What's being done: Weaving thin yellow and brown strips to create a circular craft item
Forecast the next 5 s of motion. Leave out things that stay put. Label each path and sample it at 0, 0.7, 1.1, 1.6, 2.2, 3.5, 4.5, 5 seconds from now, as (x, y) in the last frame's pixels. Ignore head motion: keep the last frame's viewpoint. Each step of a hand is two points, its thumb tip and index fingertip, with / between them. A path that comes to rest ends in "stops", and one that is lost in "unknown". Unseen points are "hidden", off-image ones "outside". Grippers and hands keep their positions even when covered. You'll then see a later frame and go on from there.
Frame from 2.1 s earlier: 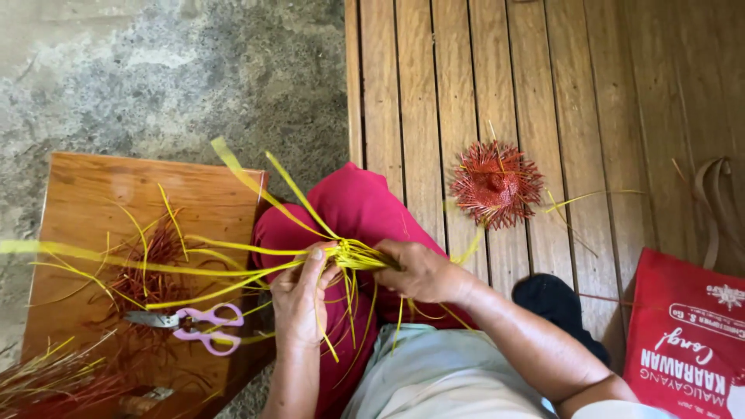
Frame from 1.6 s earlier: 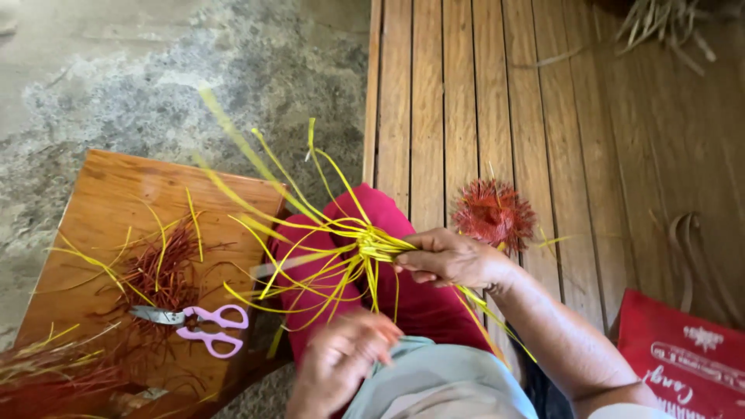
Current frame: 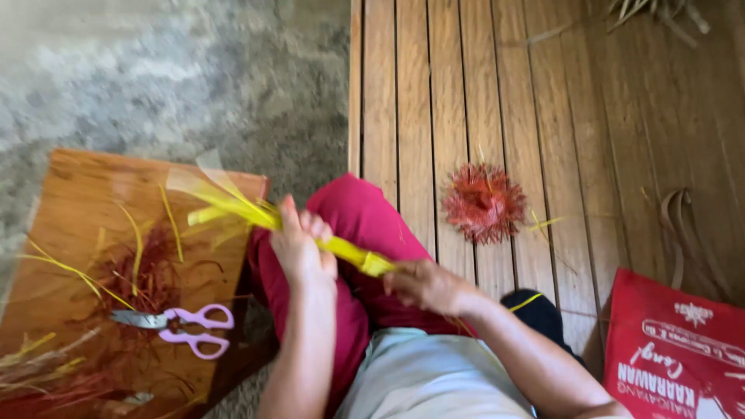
bundle of partly woven yellow strips: (363, 260) (373, 240) (371, 242) (370, 244) (373, 254) (363, 245) (367, 244) (357, 233)
left hand: (289, 200)/(296, 197) (300, 303)/(291, 296) (355, 274)/(349, 277) (353, 252)/(353, 241) (358, 248)/(361, 252) (354, 255)/(356, 253) (360, 248)/(358, 245) (362, 256)/(360, 257)
right hand: (386, 276)/(390, 292) (384, 254)/(389, 270) (384, 257)/(389, 270) (382, 263)/(386, 280) (383, 271)/(387, 287) (371, 253)/(369, 243) (376, 242)/(382, 242) (361, 188)/(345, 215)

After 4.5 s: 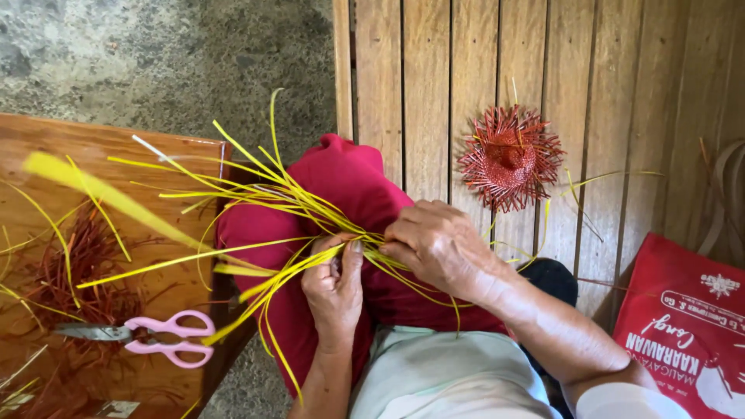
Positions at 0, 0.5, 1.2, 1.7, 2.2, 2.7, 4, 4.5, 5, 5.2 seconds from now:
bundle of partly woven yellow strips: (365, 242) (354, 237) (347, 237) (360, 237) stops
left hand: (356, 244)/(353, 238) (358, 248)/(354, 247) (349, 243)/(346, 235) (349, 238)/(351, 235) (346, 239)/(352, 236) (348, 240)/(351, 237) (348, 235)/(349, 236) (347, 232)/(344, 230) (350, 237)/(348, 234) (344, 235)/(346, 234)
right hand: (379, 246)/(386, 243) (364, 208)/(340, 241) (350, 239)/(341, 237) (368, 233)/(362, 231) (377, 227)/(369, 226) (407, 253)/(404, 250) (396, 280)/(406, 287) (373, 274)/(374, 273) (383, 241)/(369, 241) (385, 234)/(377, 235)

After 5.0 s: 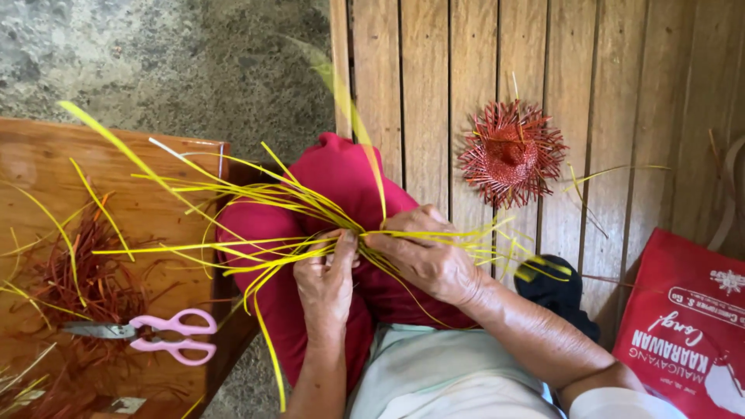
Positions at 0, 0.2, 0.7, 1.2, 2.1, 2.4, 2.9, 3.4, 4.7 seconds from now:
right hand: (381, 240)/(367, 240) (383, 232)/(374, 233) (377, 222)/(373, 214) (369, 230)/(363, 224) (371, 232)/(373, 226) (377, 235)/(367, 234) (376, 284)/(378, 281) (367, 241)/(352, 223) (356, 230)/(361, 229)

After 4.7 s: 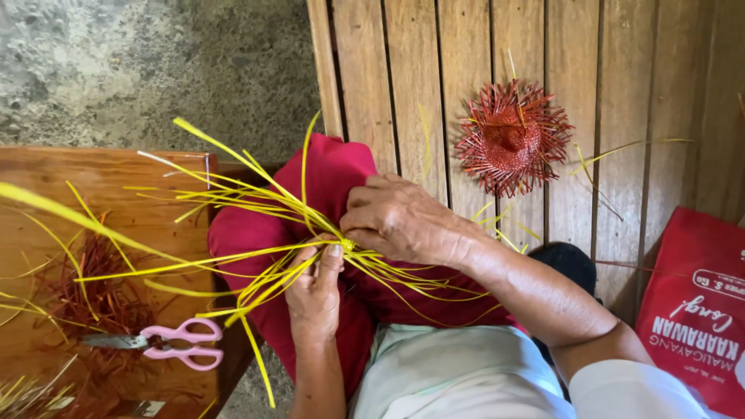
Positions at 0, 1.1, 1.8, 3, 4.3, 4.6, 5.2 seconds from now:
right hand: (341, 237)/(347, 234) (358, 261)/(364, 251) (355, 258)/(362, 260) (356, 252)/(354, 250) (380, 218)/(373, 219) (365, 250)/(360, 231) (360, 243)/(351, 236)

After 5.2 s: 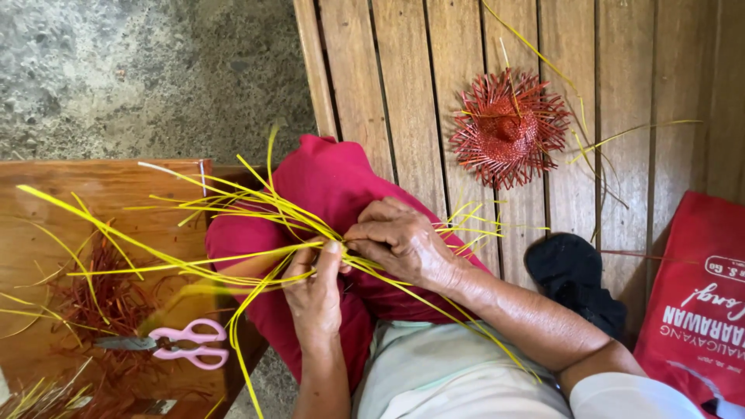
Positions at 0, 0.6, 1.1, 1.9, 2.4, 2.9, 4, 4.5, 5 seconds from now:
bundle of partly woven yellow strips: (343, 247) (335, 246) (344, 253) (347, 277) (347, 314) (341, 290) (331, 242) (332, 253) (322, 244)
left hand: (334, 246)/(334, 243) (327, 250)/(336, 246) (322, 254)/(333, 254) (328, 294)/(331, 276) (249, 287)/(274, 282) (231, 225)/(248, 226) (316, 258)/(314, 258) (320, 259)/(321, 258) (327, 253)/(322, 243)
right hand: (350, 243)/(341, 237) (337, 258)/(331, 249) (389, 285)/(382, 289) (357, 296)/(362, 295) (372, 314)/(354, 284) (380, 312)/(386, 308) (355, 265)/(374, 266) (365, 270)/(362, 263) (377, 267)/(375, 262)

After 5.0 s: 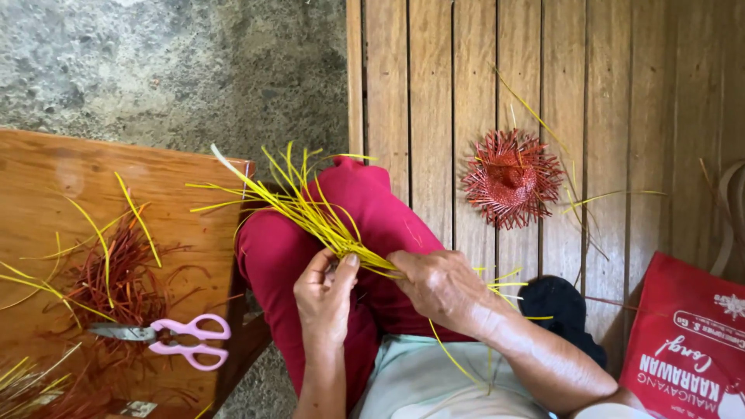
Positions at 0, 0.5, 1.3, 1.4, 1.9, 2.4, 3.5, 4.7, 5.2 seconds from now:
bundle of partly woven yellow strips: (349, 249) (340, 256) outside outside outside (269, 412) (231, 282) (308, 210) (293, 226)
left hand: (352, 258)/(347, 250) (337, 259)/(339, 256) outside outside outside outside (159, 219)/(98, 163) (238, 327)/(240, 296) (117, 346)/(111, 343)
right hand: (399, 275)/(398, 271) (401, 281)/(408, 288) outside outside outside outside/(446, 386) (270, 106)/outside (342, 261)/(371, 291) (318, 273)/(353, 279)

